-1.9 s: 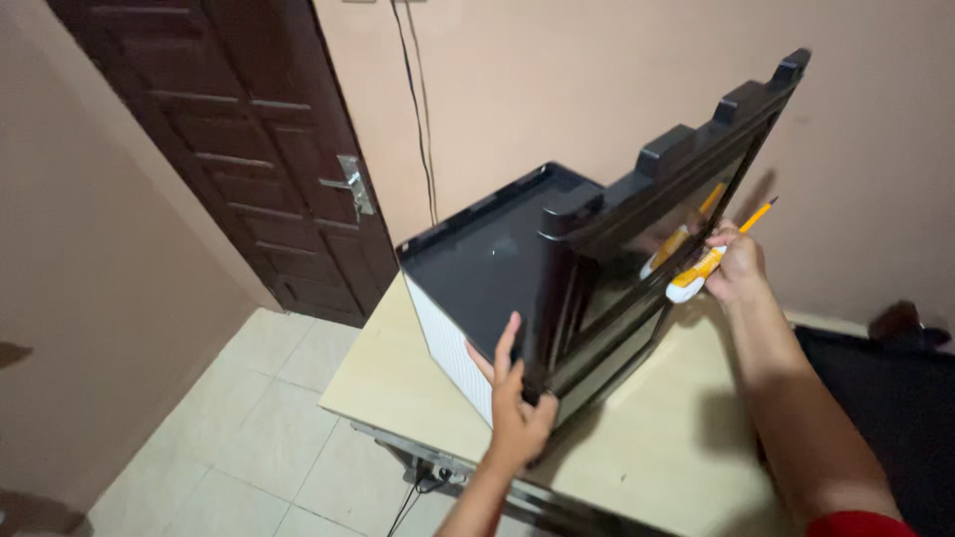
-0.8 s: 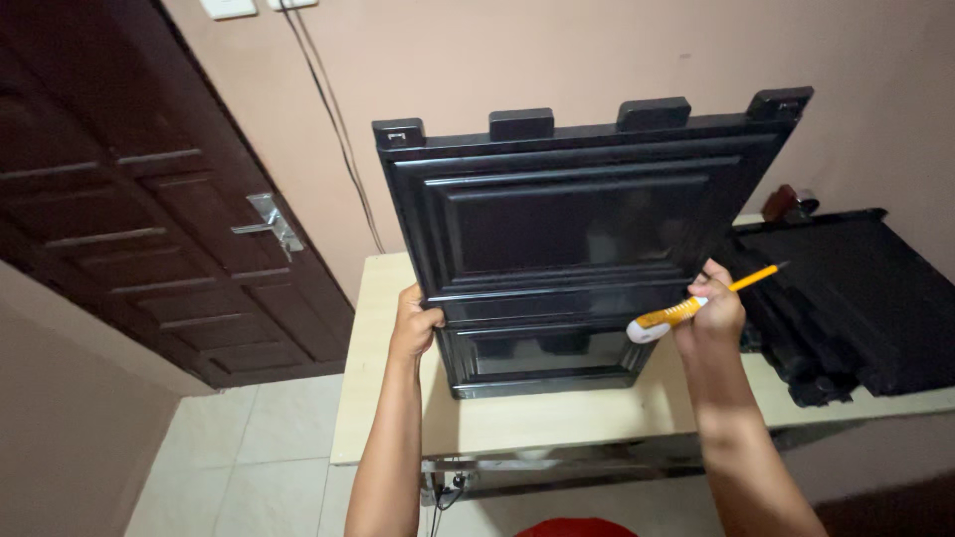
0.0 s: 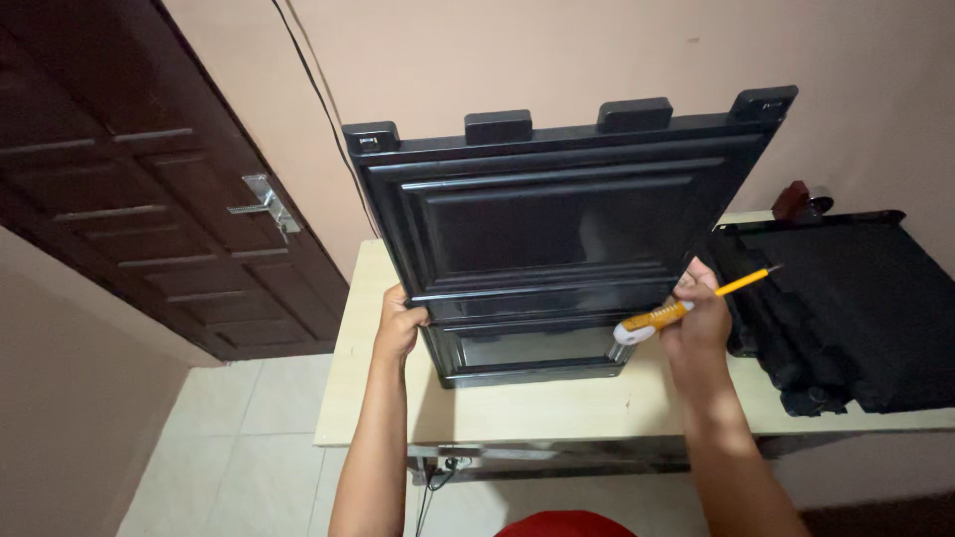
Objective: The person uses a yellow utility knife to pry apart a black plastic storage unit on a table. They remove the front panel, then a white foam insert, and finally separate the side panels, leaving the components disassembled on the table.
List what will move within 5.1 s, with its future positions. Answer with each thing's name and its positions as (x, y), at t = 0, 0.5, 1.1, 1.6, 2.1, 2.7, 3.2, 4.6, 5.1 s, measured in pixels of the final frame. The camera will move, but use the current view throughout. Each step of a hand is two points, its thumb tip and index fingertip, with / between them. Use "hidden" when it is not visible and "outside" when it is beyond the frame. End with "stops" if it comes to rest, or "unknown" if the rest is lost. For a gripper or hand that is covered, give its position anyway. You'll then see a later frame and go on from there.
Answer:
yellow and white screwdriver: (688, 304) (714, 349) (607, 446) (482, 428) (456, 400) (448, 401) (443, 398) stops
black plastic panel with tabs: (555, 224) (535, 226) (544, 227) (578, 235) (578, 221) stops
left hand: (424, 316)/(433, 295) (423, 313)/(415, 278) (388, 304)/(402, 293) (417, 310)/(416, 298) (419, 309)/(418, 293) stops
right hand: (681, 291)/(678, 250) (707, 327)/(701, 302) (584, 441)/(577, 447) (487, 445)/(467, 438) (457, 414)/(444, 405) (445, 415)/(432, 407) (443, 412)/(428, 404) stops

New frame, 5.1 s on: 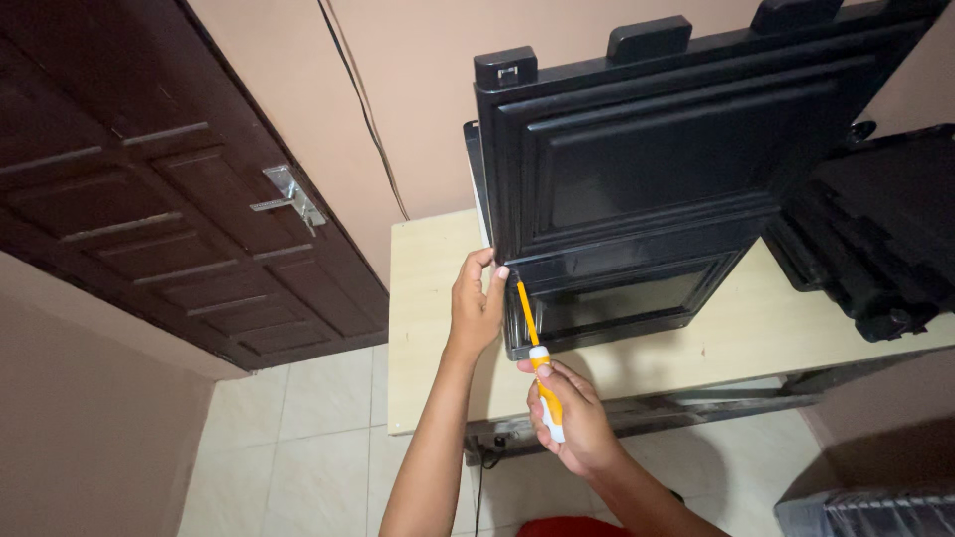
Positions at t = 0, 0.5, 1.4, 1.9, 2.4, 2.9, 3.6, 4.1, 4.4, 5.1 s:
yellow and white screwdriver: (539, 357) (538, 359) (553, 357) (561, 355) (554, 355) (570, 353) (692, 332) (734, 325) (727, 323) (732, 310)
black plastic panel with tabs: (664, 160) (659, 165) (669, 164) (670, 162) (669, 165) (665, 166) (585, 180) stops
left hand: (502, 270)/(496, 253) (502, 271)/(496, 257) (503, 273)/(495, 257) (505, 272)/(496, 257) (503, 274)/(494, 260) (495, 275)/(488, 260) (652, 345)/(618, 309) (738, 360)/(727, 325) (732, 356)/(719, 336) (738, 332)/(719, 308)
right hand: (544, 369)/(521, 367) (543, 371)/(521, 370) (565, 369)/(536, 369) (563, 363)/(541, 359) (560, 363)/(536, 362) (582, 361)/(556, 369) (700, 349)/(672, 336) (747, 314)/(727, 296) (775, 231)/(774, 182) (742, 241)/(728, 193)

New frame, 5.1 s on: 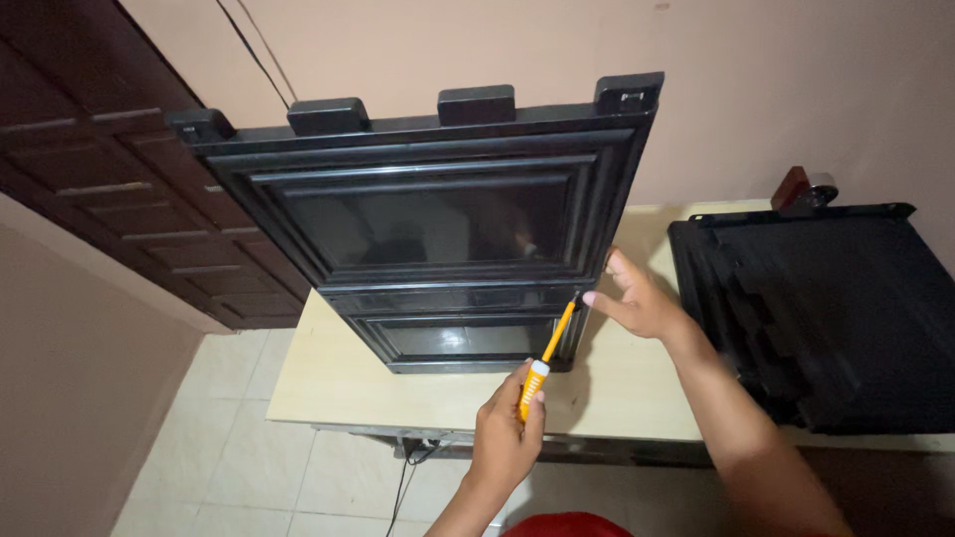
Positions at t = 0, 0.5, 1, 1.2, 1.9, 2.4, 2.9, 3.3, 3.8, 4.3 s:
yellow and white screwdriver: (539, 368) (541, 368) (548, 369) (552, 369) (550, 368) (553, 367) (549, 371) (549, 367) (553, 365) (516, 366)
left hand: (536, 392)/(529, 363) (538, 395)/(528, 364) (547, 396)/(536, 364) (550, 395)/(538, 361) (552, 398)/(540, 366) (555, 397)/(537, 362) (550, 398)/(535, 364) (547, 397)/(534, 359) (552, 396)/(536, 357) (519, 397)/(504, 359)
right hand: (586, 297)/(580, 245) (584, 293)/(572, 250) (583, 298)/(573, 253) (581, 295)/(572, 252) (588, 272)/(573, 244) (588, 269)/(576, 244) stops

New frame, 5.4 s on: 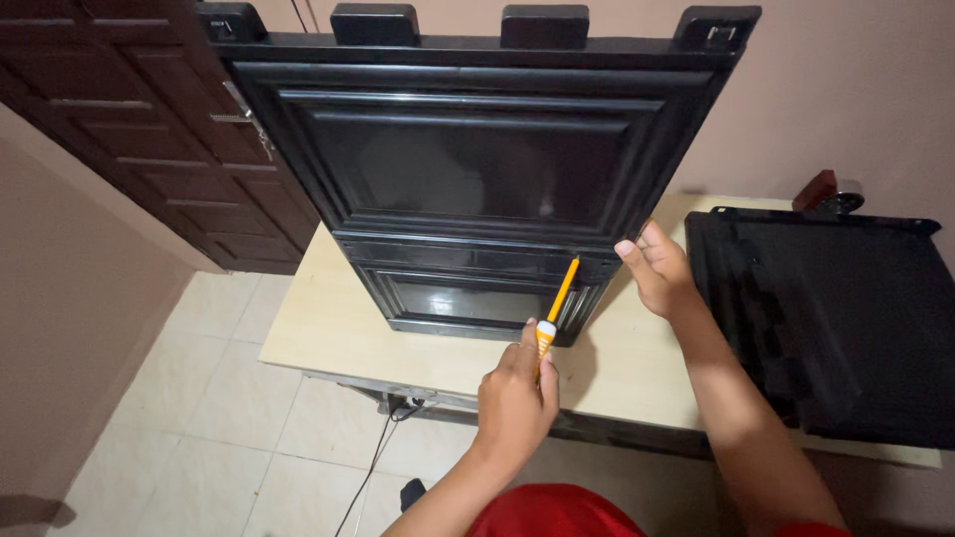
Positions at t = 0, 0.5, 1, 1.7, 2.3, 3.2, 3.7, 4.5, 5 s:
yellow and white screwdriver: (546, 330) (549, 330) (548, 354) (501, 343) (490, 334) (410, 324) (405, 322) (432, 352) (559, 335)
black plastic panel with tabs: (475, 158) (475, 153) (475, 153) (489, 162) (491, 158) (492, 162) (494, 163) (489, 158) (487, 151)
left hand: (545, 358)/(530, 319) (547, 359)/(531, 318) (538, 378)/(528, 357) (327, 184)/(332, 165) (323, 176)/(344, 169) (330, 174)/(348, 177) (333, 174)/(350, 180) (329, 174)/(345, 177) (323, 185)/(345, 178)
right hand: (621, 242)/(612, 212) (622, 239)/(614, 207) (550, 367)/(542, 339) (504, 349)/(486, 340) (486, 340)/(474, 328) (406, 328)/(398, 320) (399, 326)/(393, 317) (432, 360)/(424, 347) (557, 337)/(542, 330)

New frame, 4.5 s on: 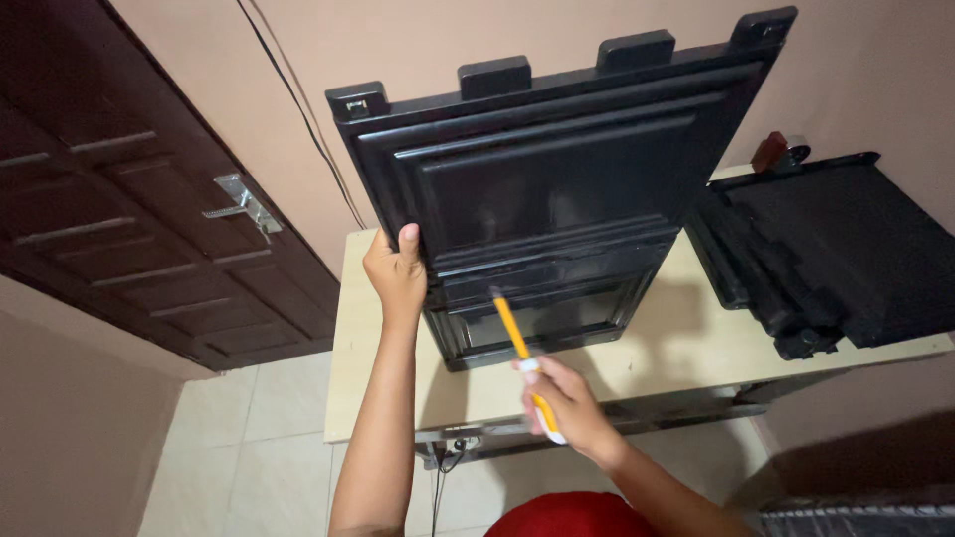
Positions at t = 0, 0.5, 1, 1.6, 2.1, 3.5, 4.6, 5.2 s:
yellow and white screwdriver: (528, 367) (641, 318) (638, 322) (566, 338) (547, 356) (684, 321) (745, 190) (856, 344)
black plastic panel with tabs: (555, 176) (550, 171) (547, 180) (548, 176) (557, 177) (554, 177) (547, 140) (676, 274)
left hand: (413, 224)/(412, 225) (407, 236)/(410, 227) (410, 241)/(413, 236) (409, 243)/(408, 231) (411, 245)/(412, 239) (417, 238)/(420, 244) (390, 212)/(395, 227) (543, 285)/(548, 285)
right hand: (534, 373)/(516, 365) (642, 320)/(622, 318) (632, 329)/(623, 319) (567, 347)/(549, 341) (540, 365)/(531, 352) (659, 302)/(656, 310) (709, 178)/(710, 163) (821, 334)/(817, 326)

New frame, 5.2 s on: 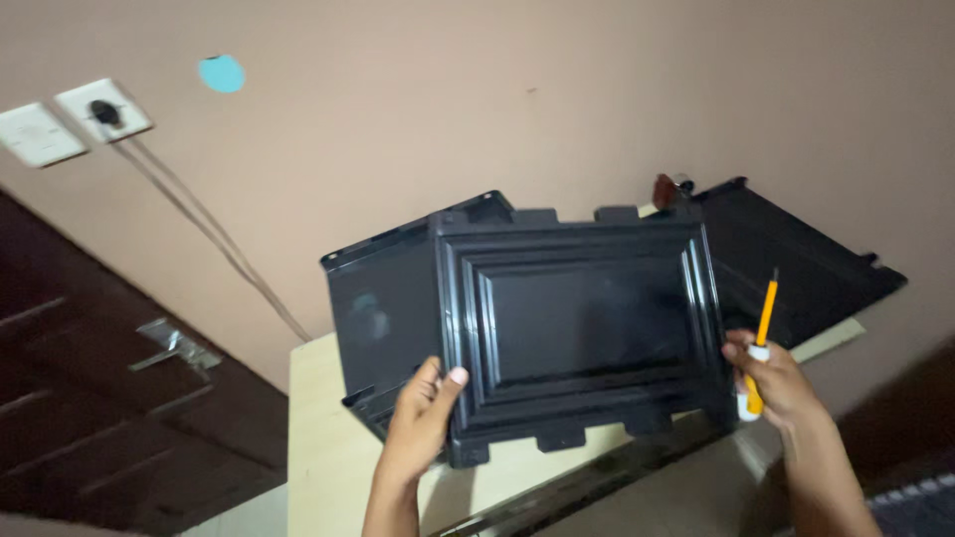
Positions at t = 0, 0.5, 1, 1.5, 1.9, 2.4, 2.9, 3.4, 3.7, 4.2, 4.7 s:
yellow and white screwdriver: (758, 352) (918, 481) (830, 510) (824, 509) (834, 499) (835, 500) (860, 421) (901, 391) (906, 361) (874, 325) (864, 333)
black plastic panel with tabs: (585, 328) (742, 425) (777, 320) (740, 269) (733, 263) (753, 261) (780, 294) (783, 294) (777, 299) (767, 280) (761, 286)
left hand: (459, 373)/(467, 370) (633, 426)/(643, 407) (704, 345)/(703, 331) (694, 291)/(690, 289) (680, 293)/(676, 302) (693, 298)/(686, 304) (799, 356)/(796, 364) (742, 364)/(732, 358) (733, 362)/(724, 351) (757, 353)/(734, 334) (730, 415)/(701, 377)
right hand: (728, 350)/(724, 343) (898, 459)/(861, 457) (820, 473)/(778, 489) (806, 465)/(767, 487) (806, 450)/(773, 476) (809, 456)/(776, 479) (843, 394)/(817, 402) (876, 367)/(879, 377) (884, 340)/(885, 348) (850, 304)/(851, 331) (844, 309)/(844, 341)

